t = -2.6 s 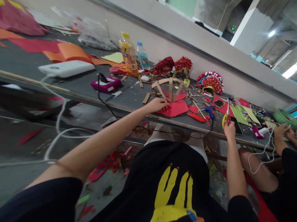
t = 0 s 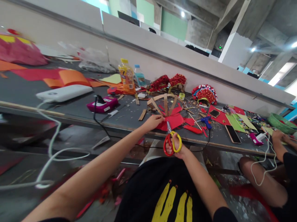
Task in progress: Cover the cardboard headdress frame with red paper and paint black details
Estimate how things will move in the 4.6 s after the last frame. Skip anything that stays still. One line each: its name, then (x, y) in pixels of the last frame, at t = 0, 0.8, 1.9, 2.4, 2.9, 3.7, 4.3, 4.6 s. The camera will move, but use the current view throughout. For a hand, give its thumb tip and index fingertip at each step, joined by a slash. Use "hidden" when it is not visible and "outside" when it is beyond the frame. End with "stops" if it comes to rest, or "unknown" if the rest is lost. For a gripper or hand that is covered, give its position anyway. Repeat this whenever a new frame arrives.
red and yellow scissors: (171, 137) (171, 138) (172, 140) (172, 140) (172, 141) (171, 139) (171, 140) (180, 148)
left hand: (165, 119)/(162, 123) (165, 119)/(162, 123) (165, 119)/(163, 122) (165, 119)/(163, 121) (164, 119)/(162, 121) (163, 119)/(161, 121) (162, 118)/(160, 120) (146, 114)/(145, 116)
right hand: (177, 129)/(167, 142) (175, 129)/(166, 142) (174, 129)/(166, 142) (173, 129)/(165, 142) (172, 128)/(166, 142) (172, 127)/(164, 140) (171, 128)/(164, 140) (179, 138)/(172, 149)

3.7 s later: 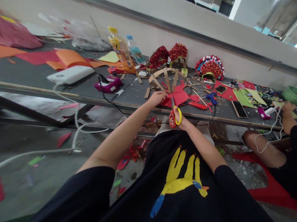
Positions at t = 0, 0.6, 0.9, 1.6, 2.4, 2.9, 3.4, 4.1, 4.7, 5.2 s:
red and yellow scissors: (174, 112) (174, 112) (183, 118) (227, 101) (224, 104) stops
blue hot glue gun: (212, 97) (212, 97) (212, 97) (212, 97) (212, 97) (212, 97) (212, 97) (214, 94) (223, 87) (215, 88)
left hand: (167, 95)/(165, 97) (166, 95)/(164, 97) (149, 90)/(149, 93) (171, 101)/(173, 98) (176, 100)/(174, 93) (176, 101)/(177, 95) (177, 101)/(183, 100) (178, 92)/(180, 92) (181, 97)/(183, 94) (179, 94)/(175, 90)
right hand: (177, 103)/(170, 115) (176, 103)/(171, 115) (184, 112)/(179, 123) (223, 101)/(226, 104) (223, 105)/(223, 104) (224, 105)/(223, 103) (223, 102)/(222, 101) (214, 97)/(216, 97) (225, 87)/(221, 89) (210, 87)/(210, 93)

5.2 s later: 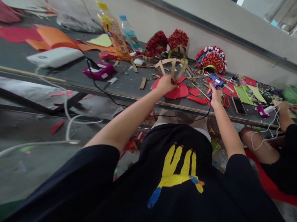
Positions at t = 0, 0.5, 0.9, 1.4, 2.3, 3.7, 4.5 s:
cardboard headdress frame with red paper: (172, 79) (174, 78) (174, 69) (177, 71) stops
blue hot glue gun: (216, 82) (213, 85) (202, 85) (197, 84) (199, 83) (191, 90) (191, 91)
left hand: (178, 86)/(174, 82) (176, 80)/(173, 78) (176, 74)/(173, 76) (179, 76)/(176, 78) (177, 79)/(176, 80) (177, 77)/(175, 81) (180, 77)/(177, 80)
right hand: (210, 81)/(210, 88) (207, 85)/(206, 89) (197, 89)/(197, 92) (192, 88)/(193, 91) (194, 88)/(196, 88) (186, 94)/(188, 96) (187, 95)/(189, 95)

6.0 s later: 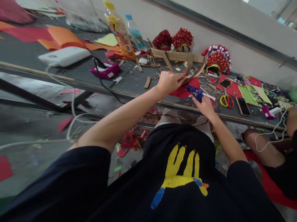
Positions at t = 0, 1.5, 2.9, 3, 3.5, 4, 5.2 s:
cardboard headdress frame with red paper: (183, 72) (183, 73) (181, 74) (180, 73) (176, 70) (174, 71) (176, 73)
blue hot glue gun: (195, 93) (196, 94) (212, 89) (214, 87) (217, 93) stops
left hand: (185, 77)/(182, 81) (185, 78)/(182, 81) (182, 79)/(181, 81) (181, 78)/(179, 81) (176, 75)/(175, 76) (174, 76)/(173, 77) (175, 75)/(173, 79)
right hand: (192, 97)/(193, 96) (193, 98)/(194, 97) (207, 91)/(207, 92) (210, 90)/(210, 92) (217, 97)/(220, 94) (210, 97)/(211, 98) (228, 87)/(221, 87)

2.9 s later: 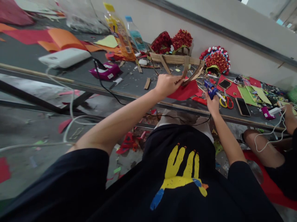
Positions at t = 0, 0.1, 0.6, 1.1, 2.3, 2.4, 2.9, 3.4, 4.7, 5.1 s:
cardboard headdress frame with red paper: (181, 75) (179, 74) (175, 71) (173, 72) (176, 74) (179, 77) (184, 80) (183, 80) (178, 81) (169, 79)
blue hot glue gun: (211, 89) (214, 88) (217, 93) stops
thin wooden stick: hidden hidden hidden (205, 93) (208, 93) (205, 94) (198, 89) (198, 91) (194, 98) (193, 95)
left hand: (182, 80)/(180, 82) (181, 79)/(178, 81) (176, 76)/(175, 77) (174, 77)/(172, 78) (174, 76)/(172, 79) (176, 78)/(174, 81) (182, 81)/(180, 86) (183, 82)/(180, 87) (178, 81)/(175, 86) (169, 79)/(167, 82)
right hand: (207, 92)/(207, 93) (210, 91)/(210, 92) (216, 98)/(219, 94) (210, 98)/(211, 99) (227, 87)/(221, 88) (223, 88)/(216, 89) (219, 89)/(212, 89) (216, 90)/(211, 90) (210, 97)/(205, 98) (208, 99)/(203, 98)

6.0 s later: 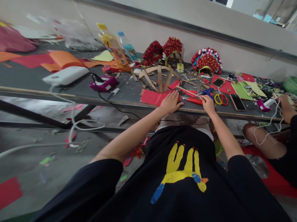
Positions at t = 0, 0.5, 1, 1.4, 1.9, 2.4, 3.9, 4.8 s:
cardboard headdress frame with red paper: (161, 86) (160, 87) (160, 87) (160, 87) (160, 87) (160, 86) (158, 86) (168, 89)
thin wooden stick: (189, 93) (190, 93) (190, 93) (190, 93) (190, 92) (189, 93) (184, 103) (197, 104)
left hand: (182, 103)/(178, 93) (183, 103)/(179, 93) (183, 102)/(179, 93) (183, 102)/(178, 93) (182, 103)/(177, 93) (181, 102)/(178, 95) (153, 108)/(160, 105) (158, 108)/(163, 107)
right hand: (201, 97)/(198, 97) (201, 97)/(198, 97) (201, 97)/(198, 97) (201, 96)/(198, 97) (201, 96)/(198, 97) (201, 96)/(198, 97) (192, 111)/(190, 112) (205, 114)/(202, 113)

